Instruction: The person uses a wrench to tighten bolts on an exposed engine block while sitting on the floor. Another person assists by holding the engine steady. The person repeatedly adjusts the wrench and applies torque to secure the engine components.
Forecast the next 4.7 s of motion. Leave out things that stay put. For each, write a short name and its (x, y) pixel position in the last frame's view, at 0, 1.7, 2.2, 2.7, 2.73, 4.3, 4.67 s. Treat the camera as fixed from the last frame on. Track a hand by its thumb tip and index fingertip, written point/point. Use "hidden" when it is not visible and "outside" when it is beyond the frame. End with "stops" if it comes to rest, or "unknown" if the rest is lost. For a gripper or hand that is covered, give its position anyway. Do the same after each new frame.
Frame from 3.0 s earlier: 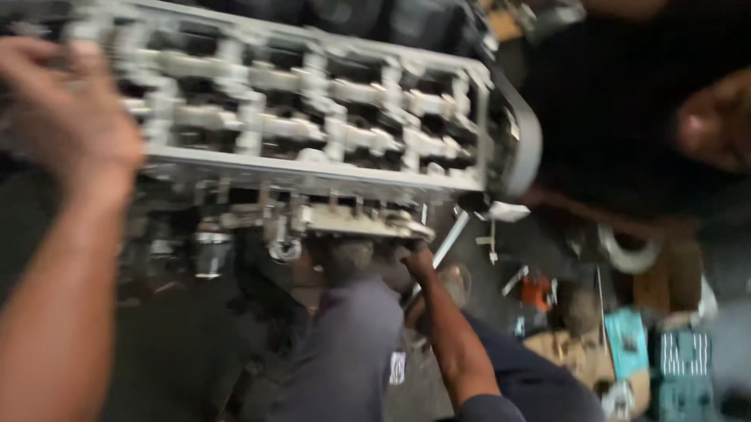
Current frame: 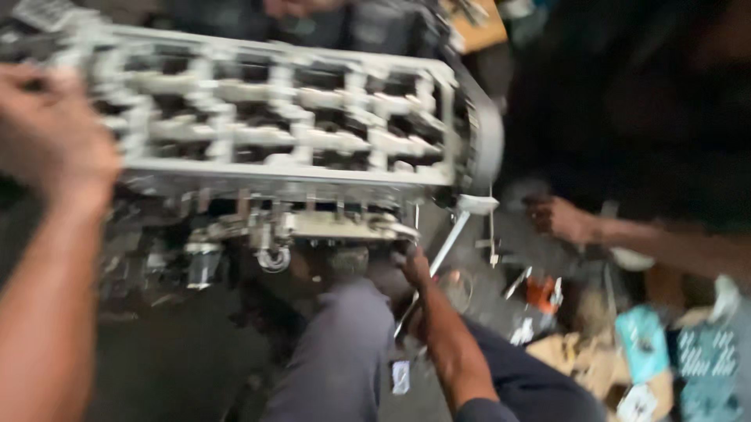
right hand: (390, 256)/(405, 238) (402, 249)/(407, 241) (402, 257)/(413, 240) (399, 269)/(417, 252) (396, 271)/(415, 253) (398, 271)/(403, 259) (397, 262)/(404, 245)

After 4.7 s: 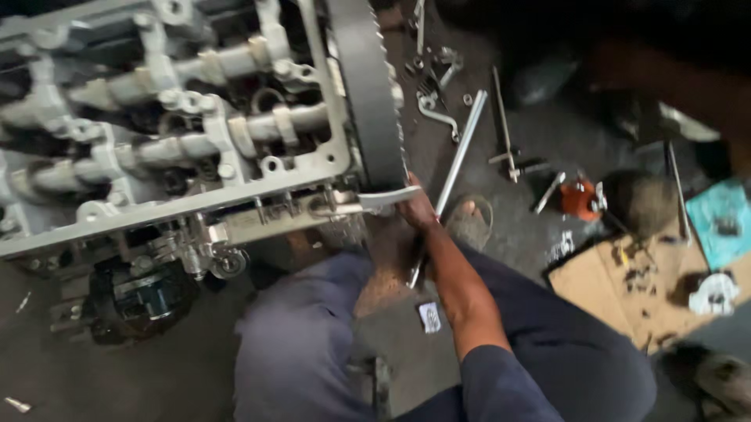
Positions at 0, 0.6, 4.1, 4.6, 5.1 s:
right hand: (395, 199)/(400, 177) (394, 185)/(392, 175) (390, 200)/(404, 187) (387, 207)/(387, 196) (427, 180)/(425, 183)

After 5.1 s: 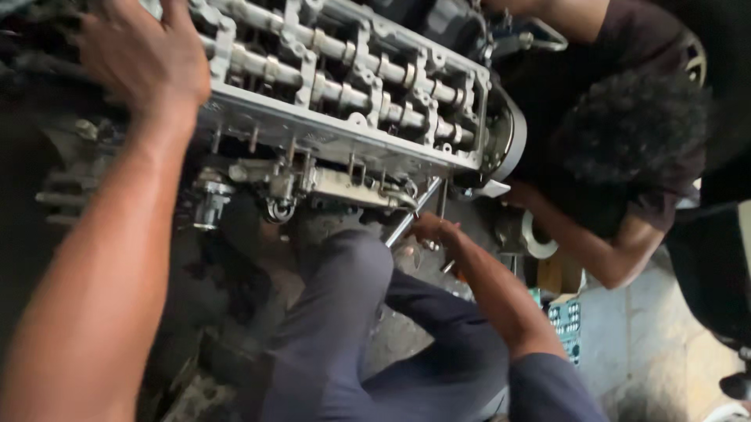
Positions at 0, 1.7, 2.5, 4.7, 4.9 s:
silver offset ring wrench: (415, 204) (393, 217) hidden (383, 233) (393, 212)
right hand: (407, 233)/(402, 235) (367, 240)/(381, 234) (367, 242)/(379, 235) (379, 237)/(386, 226) (383, 230)/(389, 220)

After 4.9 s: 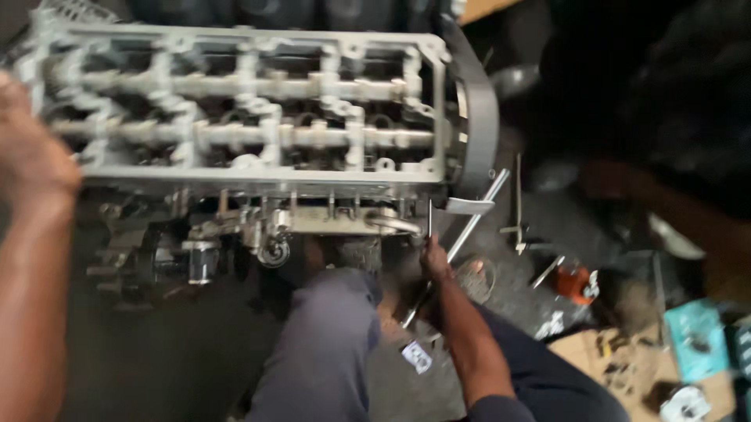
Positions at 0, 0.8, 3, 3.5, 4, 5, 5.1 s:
silver offset ring wrench: (429, 219) (448, 199) (414, 216) (417, 228) (429, 217) (452, 202) (452, 199)
left hand: (14, 91)/(1, 99) (16, 72)/outside unknown
right hand: (420, 242)/(426, 229) (407, 246)/(415, 247) (410, 248)/(415, 244) (411, 248)/(412, 238) (406, 236)/(414, 232) (437, 240)/(442, 237) (440, 236)/(447, 232)

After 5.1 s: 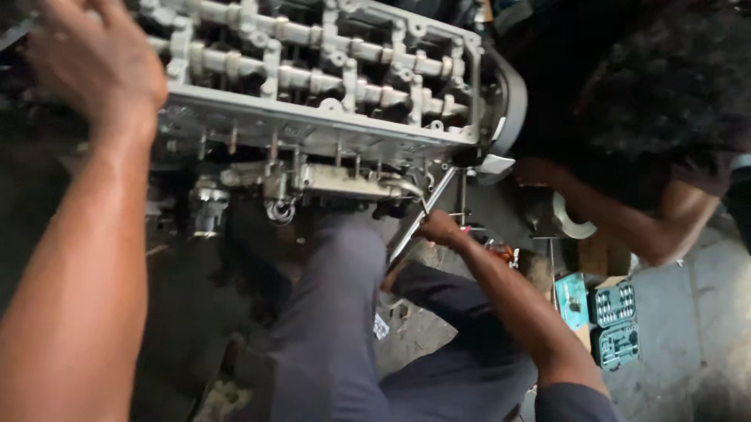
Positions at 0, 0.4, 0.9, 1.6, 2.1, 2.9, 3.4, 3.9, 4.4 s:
silver offset ring wrench: (422, 202) (409, 197) (412, 202) (408, 217) (408, 219) (401, 231) (398, 233) (401, 212) (404, 204)
left hand: outside outside outside outside/(65, 14) (57, 21)/(78, 44) (57, 10)/(76, 37) unknown
right hand: (411, 234)/(415, 231) (405, 236)/(420, 235) (401, 242)/(415, 243) (399, 254)/(410, 255) (401, 248)/(407, 257) (392, 253)/(396, 248) (385, 251)/(396, 233) (385, 240)/(394, 231) (378, 239)/(392, 238)

